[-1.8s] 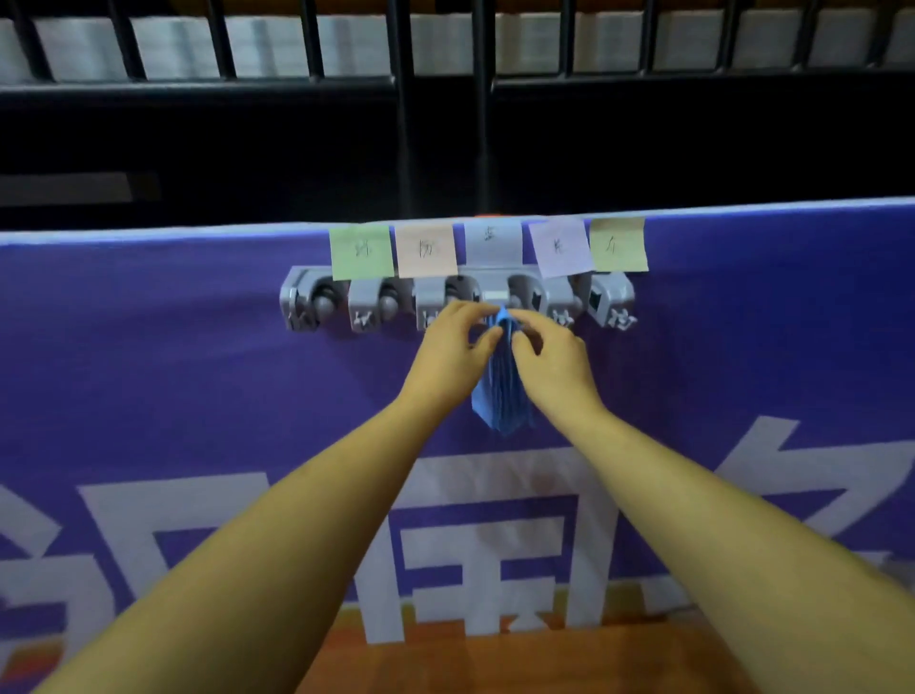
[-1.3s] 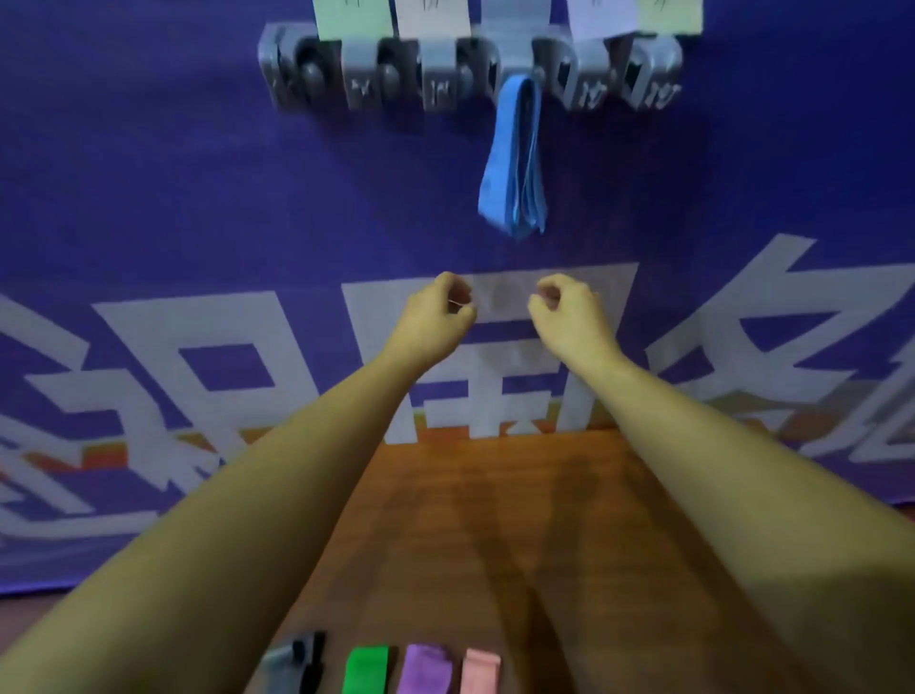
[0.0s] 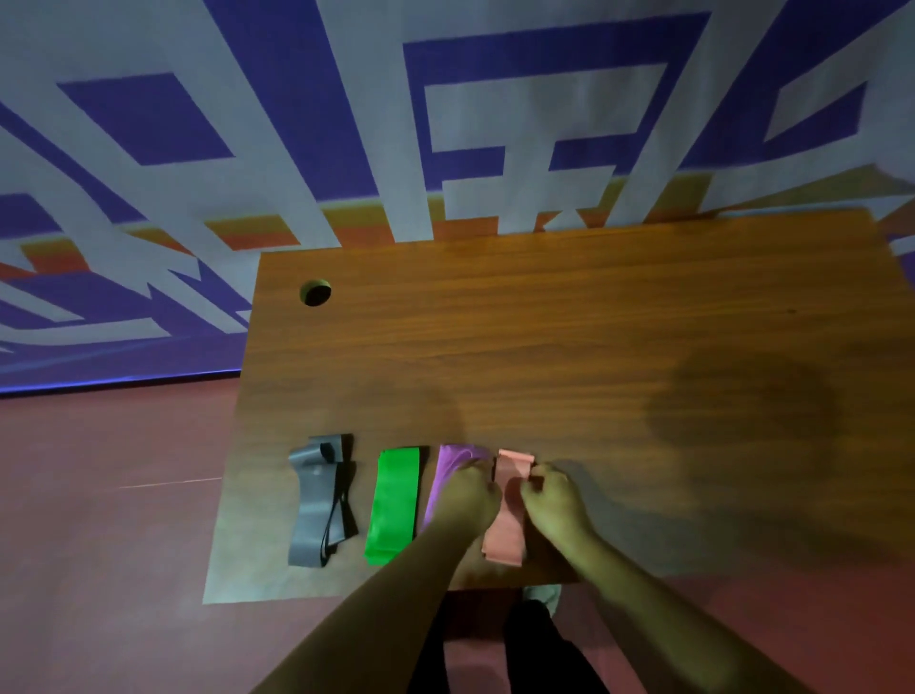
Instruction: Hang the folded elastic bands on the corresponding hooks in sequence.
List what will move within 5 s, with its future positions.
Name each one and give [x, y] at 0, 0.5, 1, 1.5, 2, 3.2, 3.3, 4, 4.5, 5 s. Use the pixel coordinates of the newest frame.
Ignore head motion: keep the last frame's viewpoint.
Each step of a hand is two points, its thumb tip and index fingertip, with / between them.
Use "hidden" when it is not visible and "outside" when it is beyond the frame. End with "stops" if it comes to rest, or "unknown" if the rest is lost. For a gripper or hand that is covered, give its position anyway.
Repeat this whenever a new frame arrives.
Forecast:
pink elastic band: [508, 507] [519, 501] [551, 482] [572, 266] hidden hidden hidden outside outside outside
left hand: [488, 481]/[495, 478] [495, 480]/[502, 486] [527, 433]/[525, 405] [524, 233]/[523, 216] unknown
right hand: [526, 485]/[522, 485] [524, 481]/[521, 485] [546, 436]/[543, 440] [572, 207]/[561, 205] unknown

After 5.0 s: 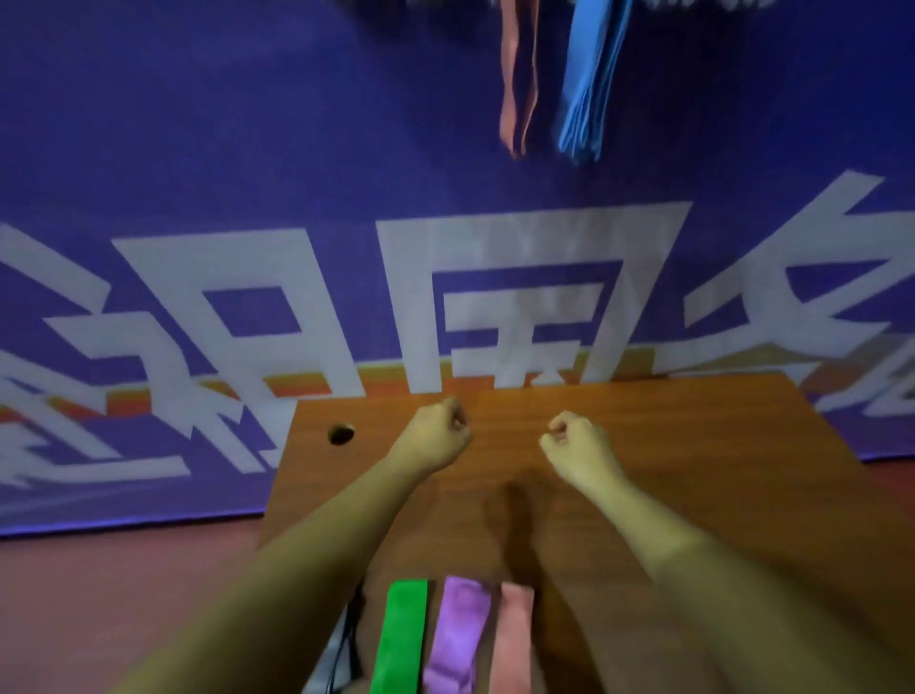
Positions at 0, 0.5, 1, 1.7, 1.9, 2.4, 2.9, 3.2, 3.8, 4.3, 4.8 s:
pink elastic band: [513, 638] [513, 638] [513, 638] [533, 590] [539, 587] [519, 580] [514, 494] [518, 392] [501, 207] outside [517, 44]
left hand: [464, 428]/[466, 425] [481, 574]/[481, 586] [510, 589]/[512, 578] [532, 587]/[532, 582] [538, 572]/[539, 564] [524, 555]/[519, 564] [513, 466]/[509, 464] [514, 350]/[507, 351] [544, 177]/[514, 170] outside outside
right hand: [545, 440]/[548, 435] [557, 613]/[552, 615] [530, 608]/[525, 613] [548, 592]/[543, 586] [549, 583]/[547, 584] [540, 566]/[537, 567] [534, 474]/[522, 473] [522, 433]/[514, 355] [523, 172]/[515, 176] outside outside

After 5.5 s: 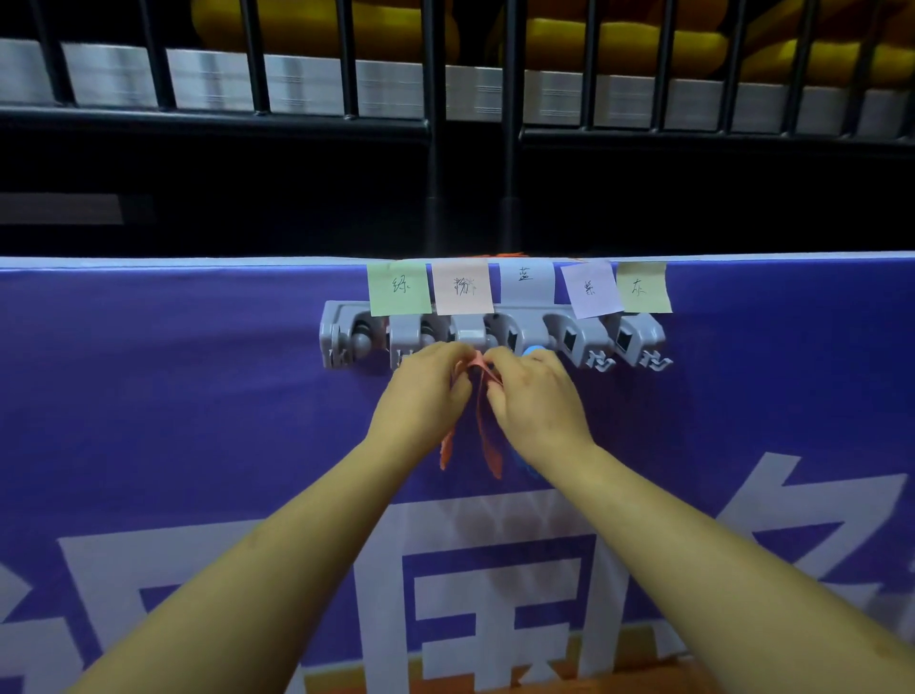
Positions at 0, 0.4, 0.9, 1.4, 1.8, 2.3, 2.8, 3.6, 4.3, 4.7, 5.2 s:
pink elastic band: [476, 386] [479, 398] [471, 413] stops
pink elastic band: outside outside outside outside outside outside outside outside outside outside [500, 549]
left hand: [465, 370]/[477, 352] [468, 372]/[481, 349] [467, 390]/[473, 355] [449, 607]/[451, 596] outside outside outside outside outside [505, 693]/outside [513, 523]/[497, 523]
right hand: [496, 378]/[490, 368] [500, 359]/[484, 355] [494, 398]/[470, 379] [532, 630]/[537, 618] outside outside outside outside outside outside [527, 545]/[510, 533]

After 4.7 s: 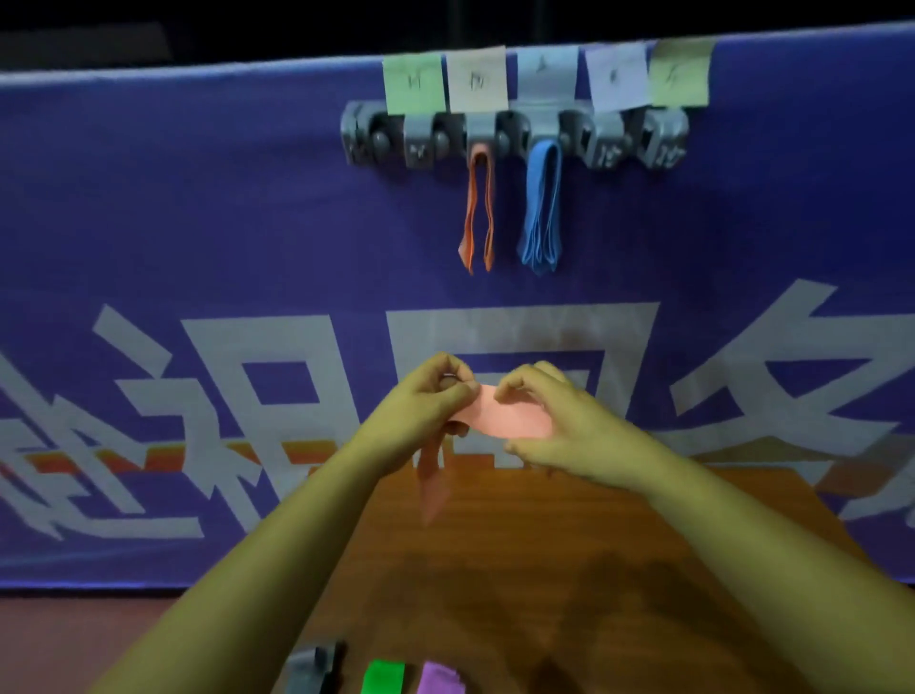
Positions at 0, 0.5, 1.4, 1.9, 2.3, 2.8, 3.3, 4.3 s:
pink elastic band: [497, 415] [469, 275] [475, 140] [481, 187] [483, 204] [484, 212] stops
purple elastic band: [442, 678] [442, 678] [442, 678] [442, 678] [442, 678] [442, 678] [442, 678] outside
left hand: [474, 383]/[473, 389] [478, 251]/[471, 261] [474, 129]/[469, 138] [474, 161]/[479, 155] [472, 145]/[484, 136] [471, 197]/[476, 173] [422, 401]/[427, 404] [422, 668]/[420, 689]
right hand: [502, 446]/[495, 399] [495, 280]/[481, 269] [502, 127]/[478, 126] [490, 162]/[477, 146] [491, 152]/[480, 136] [497, 198]/[482, 195] [495, 391]/[492, 389] outside

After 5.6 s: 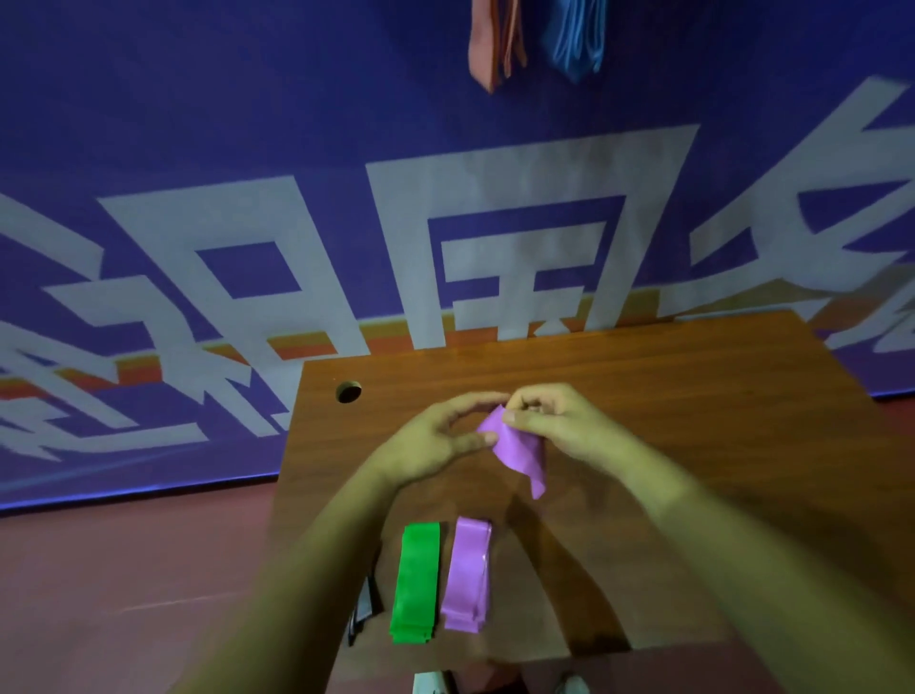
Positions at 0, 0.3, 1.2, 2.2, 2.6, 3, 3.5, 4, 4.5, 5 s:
purple elastic band: [516, 444] [582, 353] outside outside outside outside outside outside outside outside
left hand: [494, 438]/[504, 399] [548, 358]/[546, 323] outside outside outside outside outside outside [518, 329]/[521, 325] [455, 505]/[453, 515]
right hand: [502, 418]/[508, 427] [547, 319]/[544, 333] [741, 23]/outside outside outside outside outside outside [604, 320]/[601, 315] [523, 536]/[520, 536]

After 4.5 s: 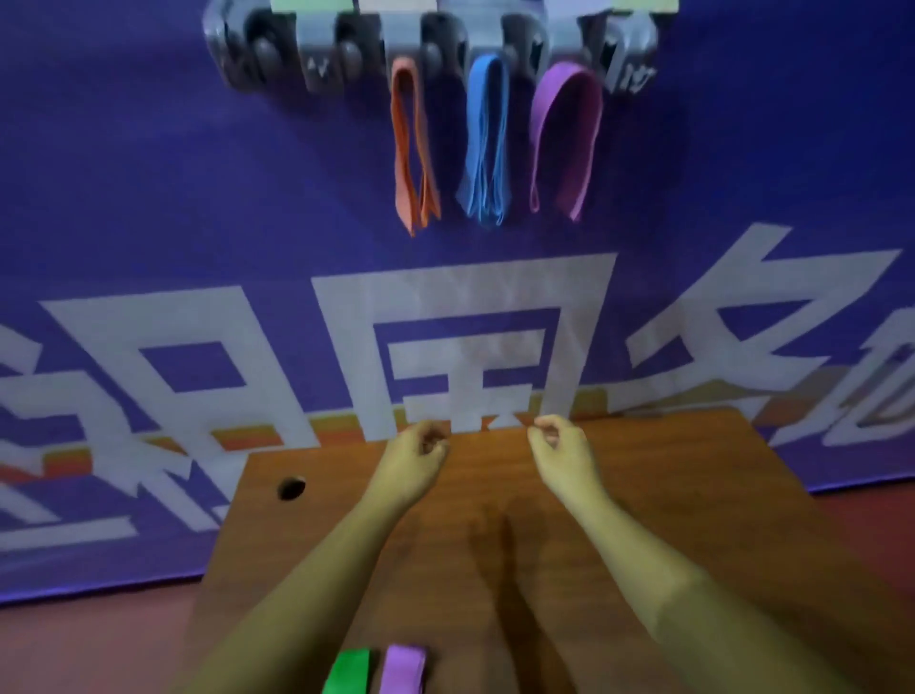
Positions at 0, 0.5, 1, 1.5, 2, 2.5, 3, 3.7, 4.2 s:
purple elastic band: [403, 670] [403, 670] [369, 689] [351, 661] [329, 650] [383, 605] [513, 567] [570, 354] [629, 37]
left hand: [444, 443]/[449, 438] [378, 636]/[377, 647] [380, 652]/[399, 636] [370, 664]/[373, 657] [369, 638]/[365, 637] [407, 571]/[404, 574] [499, 527]/[476, 493] [546, 378]/[533, 332] [624, 51]/[607, 45]
right hand: [530, 435]/[529, 428] [453, 673]/[450, 673] [409, 678]/[402, 675] [388, 677]/[391, 690] [388, 650]/[375, 645] [420, 570]/[418, 572] [501, 494]/[486, 491] [556, 357]/[545, 338] [629, 55]/[614, 43]

